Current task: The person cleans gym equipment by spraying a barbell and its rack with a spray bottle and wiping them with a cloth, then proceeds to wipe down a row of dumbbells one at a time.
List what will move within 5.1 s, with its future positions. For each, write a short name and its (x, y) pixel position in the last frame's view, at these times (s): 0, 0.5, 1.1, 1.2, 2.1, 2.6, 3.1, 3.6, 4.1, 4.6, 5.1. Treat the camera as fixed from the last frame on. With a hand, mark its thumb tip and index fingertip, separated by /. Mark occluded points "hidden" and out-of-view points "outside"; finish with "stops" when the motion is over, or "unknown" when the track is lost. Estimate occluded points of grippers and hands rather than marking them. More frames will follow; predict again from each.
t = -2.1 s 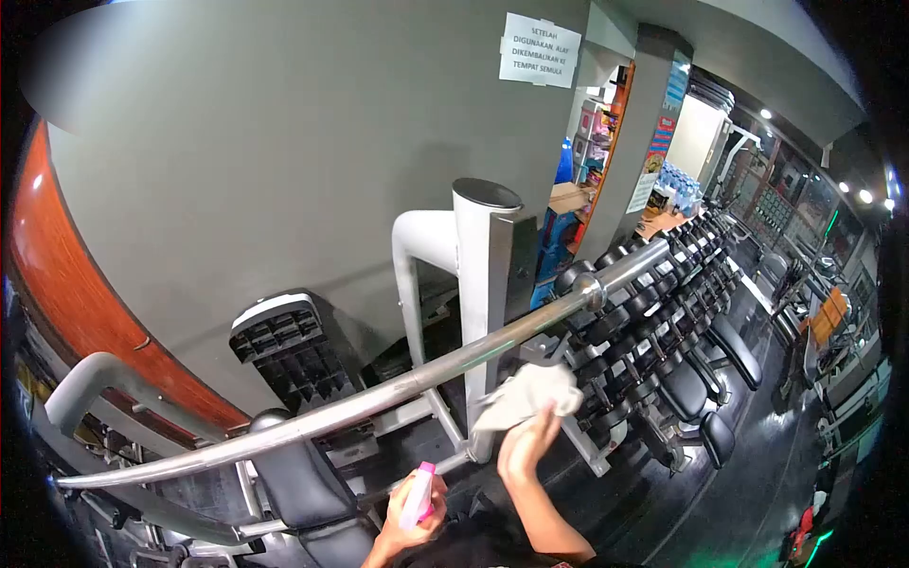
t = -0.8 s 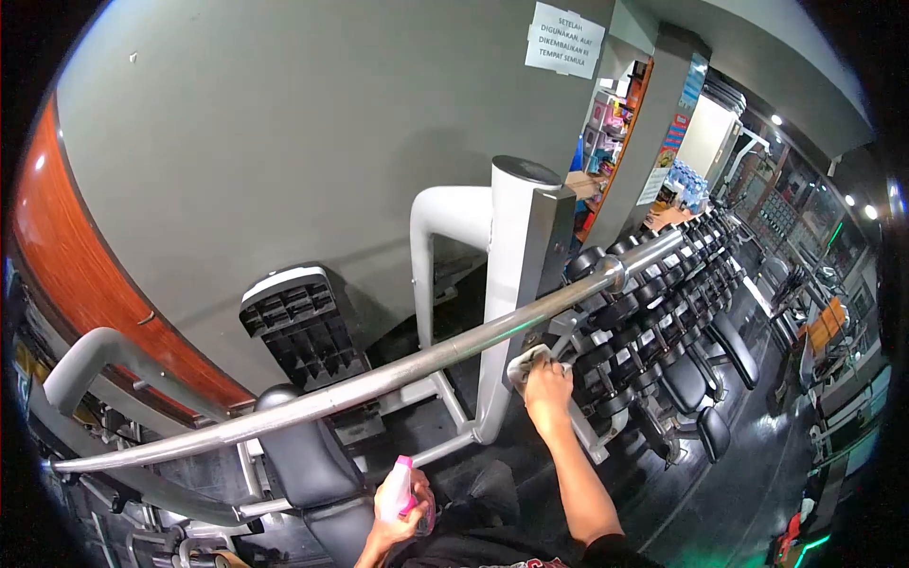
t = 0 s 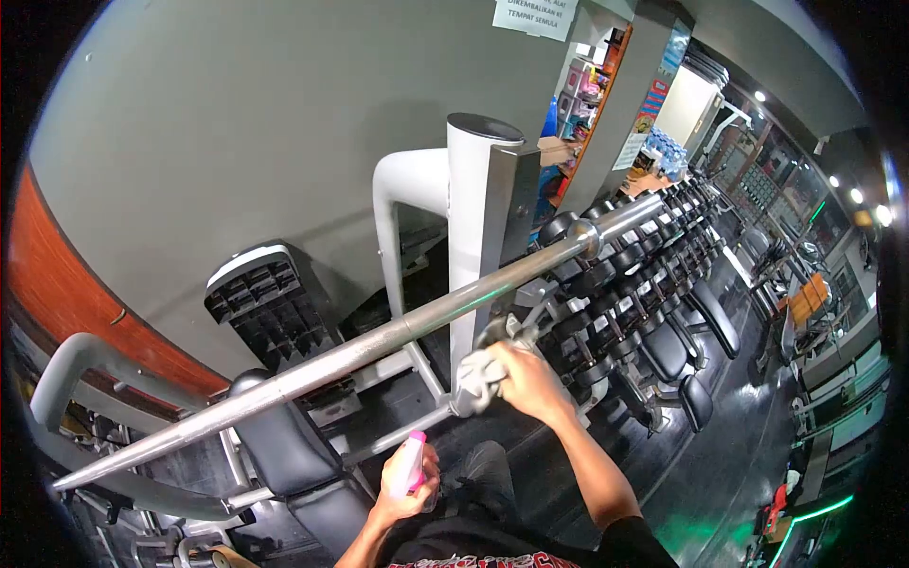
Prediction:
off-white cleaning cloth: (483, 373) (490, 358) (511, 346) (496, 337) (580, 328) (451, 419) (414, 409) (407, 397) (399, 410) (386, 418) (418, 353)
spray bottle with pink nozzle: (412, 466) (411, 471) (414, 473) (420, 474) (448, 452) (456, 469) (449, 435) (521, 441) (519, 423) (501, 429) (499, 442)
left hand: (434, 480)/(432, 464) (435, 487)/(433, 470) (439, 490)/(436, 473) (444, 491)/(442, 477) (473, 468)/(470, 420) (476, 480)/(478, 442) (474, 444)/(445, 414) (423, 431)/(405, 397) (412, 424)/(405, 410) (398, 424)/(361, 405) (417, 349)/(403, 338)
right hand: (503, 371)/(493, 355) (501, 353)/(509, 337) (524, 348)/(531, 341) (499, 344)/(510, 335) (596, 323)/(600, 313) (471, 415)/(464, 392) (454, 473)/(456, 427) (508, 434)/(512, 420) (503, 422)/(511, 411) (492, 431)/(501, 420) (489, 445)/(498, 434)

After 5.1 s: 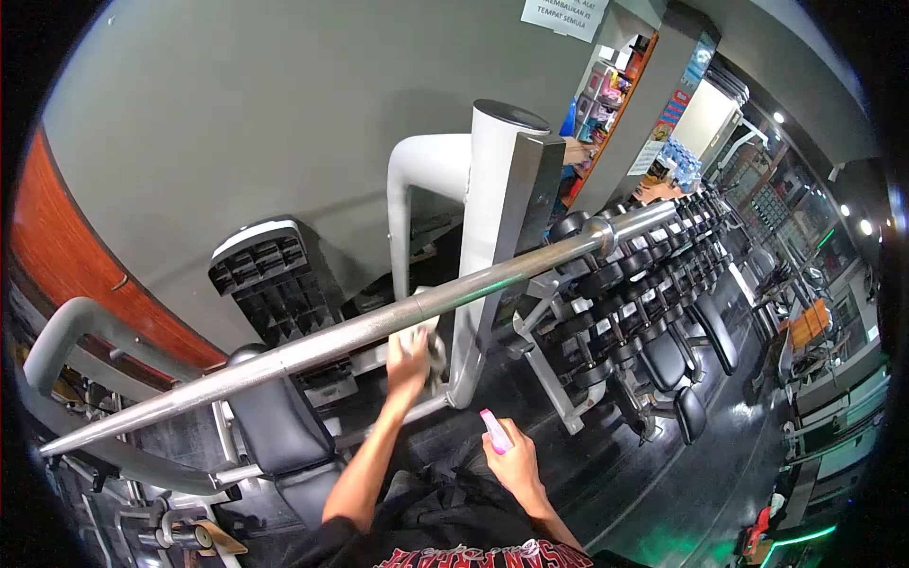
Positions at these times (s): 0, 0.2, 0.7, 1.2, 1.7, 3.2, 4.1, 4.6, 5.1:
off-white cleaning cloth: (423, 338) (457, 236) (471, 366) (479, 252) (470, 216) (465, 304) (474, 357) (487, 329) (457, 358)
left hand: (422, 333)/(408, 322) (464, 256)/(441, 231) (464, 375)/(466, 353) (482, 269)/(464, 242) (459, 217)/(451, 194) (475, 331)/(472, 308) (462, 376)/(472, 355) (509, 346)/(533, 323) (437, 327)/(441, 325)

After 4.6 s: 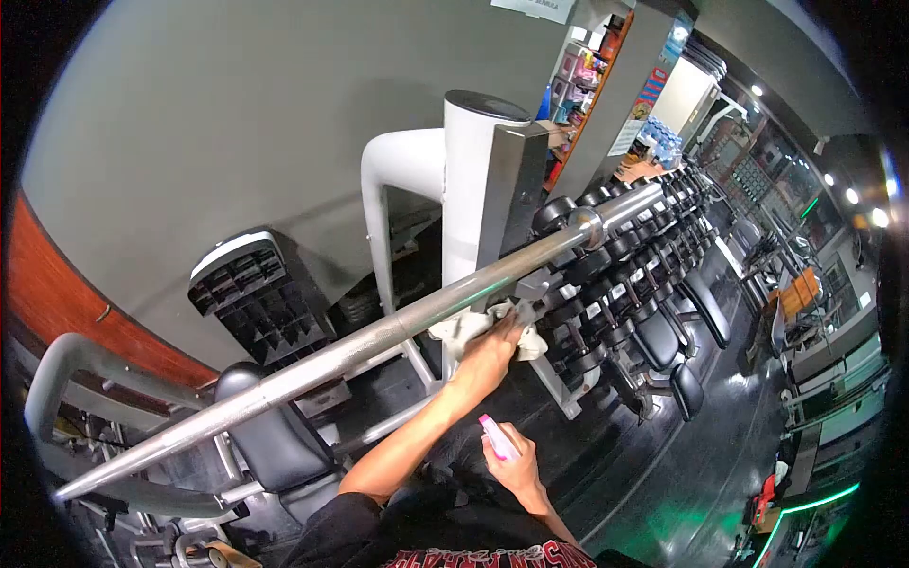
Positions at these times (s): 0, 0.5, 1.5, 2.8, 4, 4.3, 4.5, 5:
off-white cleaning cloth: (476, 331) (447, 361) (404, 297) (453, 368) (430, 239) (436, 364) (434, 327) (435, 347)
spray bottle with pink nozzle: (498, 440) (513, 445) (509, 456) (543, 494) (523, 478) (510, 479) (510, 479) (542, 486)
left hand: (500, 347)/(524, 321) (424, 332)/(429, 329) (399, 314)/(399, 312) (463, 390)/(465, 378) (439, 267)/(432, 251) (436, 368)/(432, 358) (444, 349)/(440, 327) (465, 373)/(463, 353)
right hand: (486, 436)/(491, 427) (501, 443)/(508, 435) (496, 454)/(499, 445) (534, 495)/(535, 490) (511, 474)/(513, 471) (499, 477)/(501, 474) (498, 477)/(501, 473) (530, 484)/(532, 481)

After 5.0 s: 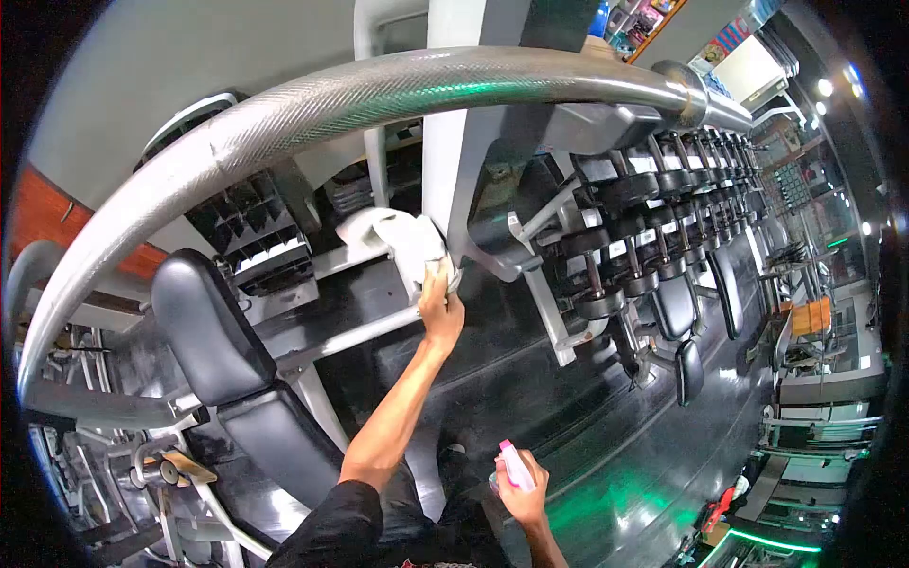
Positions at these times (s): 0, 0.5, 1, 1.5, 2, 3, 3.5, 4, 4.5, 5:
off-white cleaning cloth: (409, 246) (535, 440) (629, 468) (638, 333) (556, 42) hidden outside outside (612, 81) (697, 74)
spray bottle with pink nozzle: (516, 469) (569, 501) (607, 518) (505, 470) (426, 423) (380, 391) (350, 424) (403, 391) (418, 378) (446, 363)
left hand: (445, 289)/(446, 260) (506, 417)/(515, 400) (601, 525)/(606, 474) (547, 464)/(508, 380) (472, 439)/(479, 366) (428, 416)/(433, 341) (403, 443)/(391, 370) (489, 444)/(477, 389) (486, 421)/(483, 354) (496, 414)/(510, 343)
right hand: (501, 462)/(504, 458) (553, 493)/(562, 479) (587, 549)/(624, 501) (656, 372)/(675, 322) (607, 97)/(595, 34) unknown

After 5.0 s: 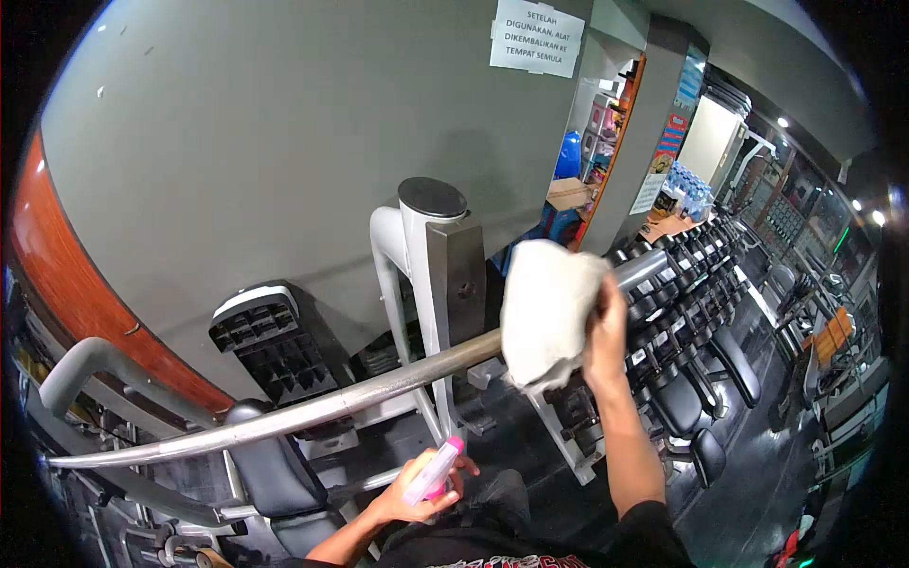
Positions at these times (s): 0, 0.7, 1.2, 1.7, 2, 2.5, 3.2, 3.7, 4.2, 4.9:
off-white cleaning cloth: (548, 312) (505, 319) (523, 332) (503, 304) (525, 315) (518, 352) (630, 348) (607, 335) (631, 395) (641, 401)
spray bottle with pink nozzle: (435, 473) (439, 480) (428, 487) (438, 481) (426, 482) (425, 477) (428, 471) (453, 471) (518, 442) (560, 412)
left hand: (460, 495)/(463, 464) (468, 498)/(464, 464) (458, 504)/(454, 471) (469, 500)/(462, 470) (456, 497)/(448, 467) (455, 492)/(446, 463) (457, 489)/(449, 457) (470, 507)/(480, 459) (545, 467)/(537, 427) (584, 414)/(574, 401)
right hand: (584, 290)/(579, 265) (521, 321)/(520, 296) (541, 355)/(541, 328) (521, 309)/(525, 298) (534, 331)/(535, 310) (533, 317)/(518, 312) (612, 350)/(619, 333) (591, 337)/(610, 318) (624, 393)/(635, 376) (659, 399)/(655, 385)

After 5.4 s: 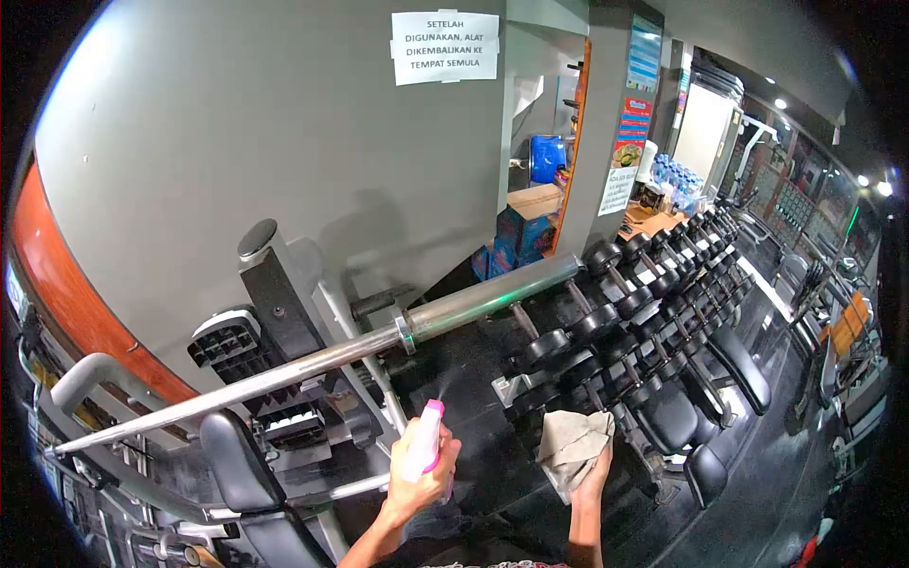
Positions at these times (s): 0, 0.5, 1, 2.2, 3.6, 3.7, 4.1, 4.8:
off-white cleaning cloth: (574, 446) (571, 434) (410, 320) (575, 268) (554, 246) (540, 265) (430, 328) (479, 295)
spray bottle with pink nozzle: (425, 443) (452, 440) (408, 476) (420, 474) (403, 478) (404, 476) (422, 471) (412, 464)
left hand: (457, 443)/(446, 433) (483, 445)/(475, 435) (436, 479)/(431, 470) (448, 474)/(441, 464) (429, 480)/(421, 470) (431, 476)/(424, 466) (449, 472)/(441, 462) (439, 463)/(431, 455)
right hand: (604, 440)/(597, 419) (583, 431)/(593, 407) (423, 341)/(406, 312) (593, 268)/(620, 242) (567, 263)/(576, 238) (541, 281)/(539, 251) (449, 338)/(440, 294) (497, 277)/(492, 258)

